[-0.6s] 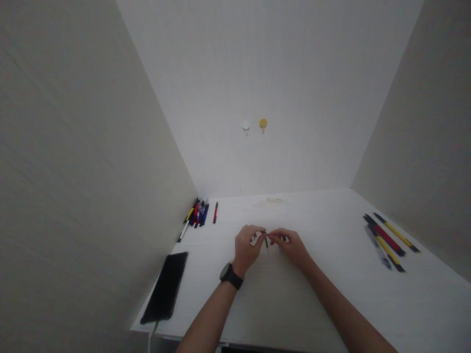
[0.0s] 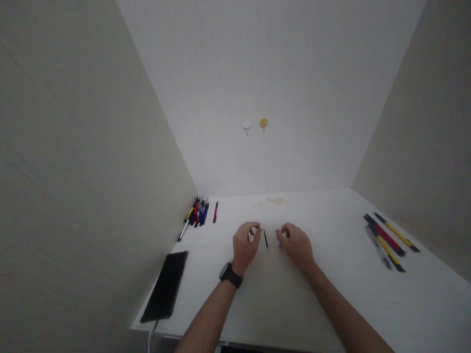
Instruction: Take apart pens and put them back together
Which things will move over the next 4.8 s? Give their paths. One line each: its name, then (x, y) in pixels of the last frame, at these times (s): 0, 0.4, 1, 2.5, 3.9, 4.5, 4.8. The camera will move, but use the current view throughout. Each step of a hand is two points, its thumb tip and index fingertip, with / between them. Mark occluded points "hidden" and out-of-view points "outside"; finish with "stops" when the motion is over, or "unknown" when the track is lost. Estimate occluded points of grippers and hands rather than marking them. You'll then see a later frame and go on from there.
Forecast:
clear pen with dark clicker: (281, 234) (277, 233) (272, 235) (280, 227) (288, 223) (272, 235) (271, 235)
thin black ink refill: (266, 239) (266, 239) (266, 239) (266, 239) (270, 240) (244, 219) (246, 220)
clear pen front barrel: (258, 229) (256, 227) (256, 228) hidden (244, 235) hidden hidden
left hand: (259, 230)/(259, 226) (257, 228)/(257, 224) (258, 228)/(256, 226) (256, 236)/(253, 235) (269, 240)/(276, 241) (247, 221)/(245, 221) (248, 221)/(245, 221)
right hand: (277, 231)/(281, 234) (277, 233)/(278, 234) (270, 236)/(269, 236) (280, 225)/(279, 225) (289, 220)/(287, 220) (273, 235)/(272, 236) (273, 237)/(271, 237)

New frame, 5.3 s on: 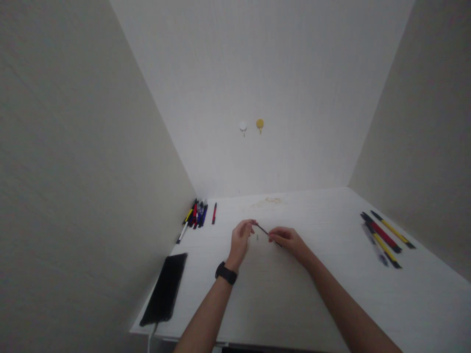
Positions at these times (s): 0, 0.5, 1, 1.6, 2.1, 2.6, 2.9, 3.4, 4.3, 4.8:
thin black ink refill: (261, 228) (273, 217) (271, 217) (270, 216) (263, 221) (261, 224) (259, 228) (258, 230) (259, 228) (262, 223)
small pen spring: (258, 237) hidden hidden (252, 227) (248, 225) (246, 221) (244, 222) (246, 224) (251, 223) hidden
left hand: (250, 223)/(255, 223) (261, 237)/(257, 235) (255, 236)/(260, 235) (252, 228)/(253, 226) (246, 224)/(249, 226) (242, 222)/(246, 223) (240, 221)/(243, 222) (241, 222)/(245, 224) (248, 224)/(245, 216) (245, 233)/(243, 234)
right hand: (271, 236)/(269, 238) (275, 229)/(272, 229) (274, 229)/(272, 230) (275, 229)/(274, 229) (273, 231)/(272, 232) stops

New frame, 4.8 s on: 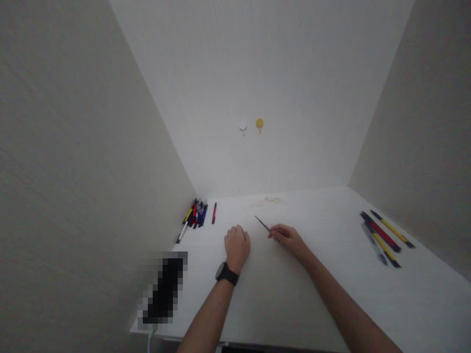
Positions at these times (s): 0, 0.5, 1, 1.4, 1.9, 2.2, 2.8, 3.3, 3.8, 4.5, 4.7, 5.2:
clear pen with dark clicker: (270, 230) (269, 231) (269, 231) (269, 231) (268, 234) (268, 234) (268, 235) (267, 234) (267, 236) (267, 233) (268, 236) (269, 242)
clear pen front barrel: hidden (246, 231) (246, 230) (242, 224) (239, 222) (240, 222) (242, 223) (253, 228) (257, 231) stops
left hand: (245, 233)/(243, 234) (252, 230)/(248, 226) (251, 231)/(249, 227) (246, 223)/(247, 220) (237, 220)/(235, 219) (236, 219)/(234, 219) (239, 220)/(238, 219) (255, 226)/(253, 224) (261, 230)/(258, 228) stops
right hand: (272, 232)/(271, 234) (271, 233)/(271, 234) (271, 233)/(271, 233) (271, 233)/(271, 234) (270, 235)/(270, 236) (270, 236)/(269, 237) (270, 236)/(269, 237) (269, 235)/(269, 237) (269, 237)/(271, 245) (268, 237)/(271, 236) (268, 237)/(271, 243) (266, 243)/(270, 244)

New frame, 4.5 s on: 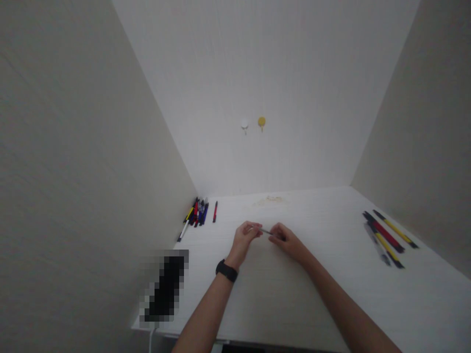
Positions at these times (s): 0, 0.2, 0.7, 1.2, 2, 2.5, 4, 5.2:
clear pen with dark clicker: (268, 232) (269, 235) (270, 240) (272, 243) (272, 242) (271, 241) (274, 234) hidden
left hand: (259, 227)/(259, 227) (258, 227)/(260, 226) (259, 227)/(261, 228) (259, 228)/(261, 229) (258, 228)/(259, 229) (258, 227)/(259, 228) (250, 221)/(254, 222) (252, 223)/(256, 225)
right hand: (269, 236)/(272, 235) (269, 236)/(272, 241) (267, 242)/(271, 243) (267, 242)/(271, 248) (268, 240)/(270, 246) (268, 238)/(269, 246) (271, 233)/(272, 236) (335, 237)/(333, 236)

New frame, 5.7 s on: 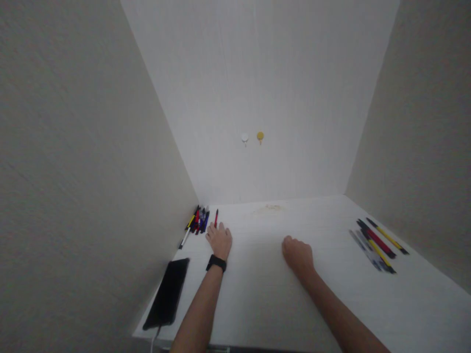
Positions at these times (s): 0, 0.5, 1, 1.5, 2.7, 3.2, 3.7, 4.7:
red pen with black grip: (216, 219) (224, 222) (238, 222) (279, 236) (265, 248) (264, 251) stops
left hand: (226, 230)/(222, 225) (221, 232)/(225, 229) (226, 230)/(229, 228) (265, 247)/(266, 243) (254, 233)/(258, 230) (252, 232)/(257, 233) (252, 233)/(256, 238) (254, 234)/(257, 238)
right hand: (288, 241)/(289, 246) (286, 240)/(288, 246) (278, 241)/(280, 244) (276, 234)/(274, 238) (265, 246)/(261, 254) (265, 249)/(262, 258) (263, 252)/(261, 260) (262, 253)/(265, 262)

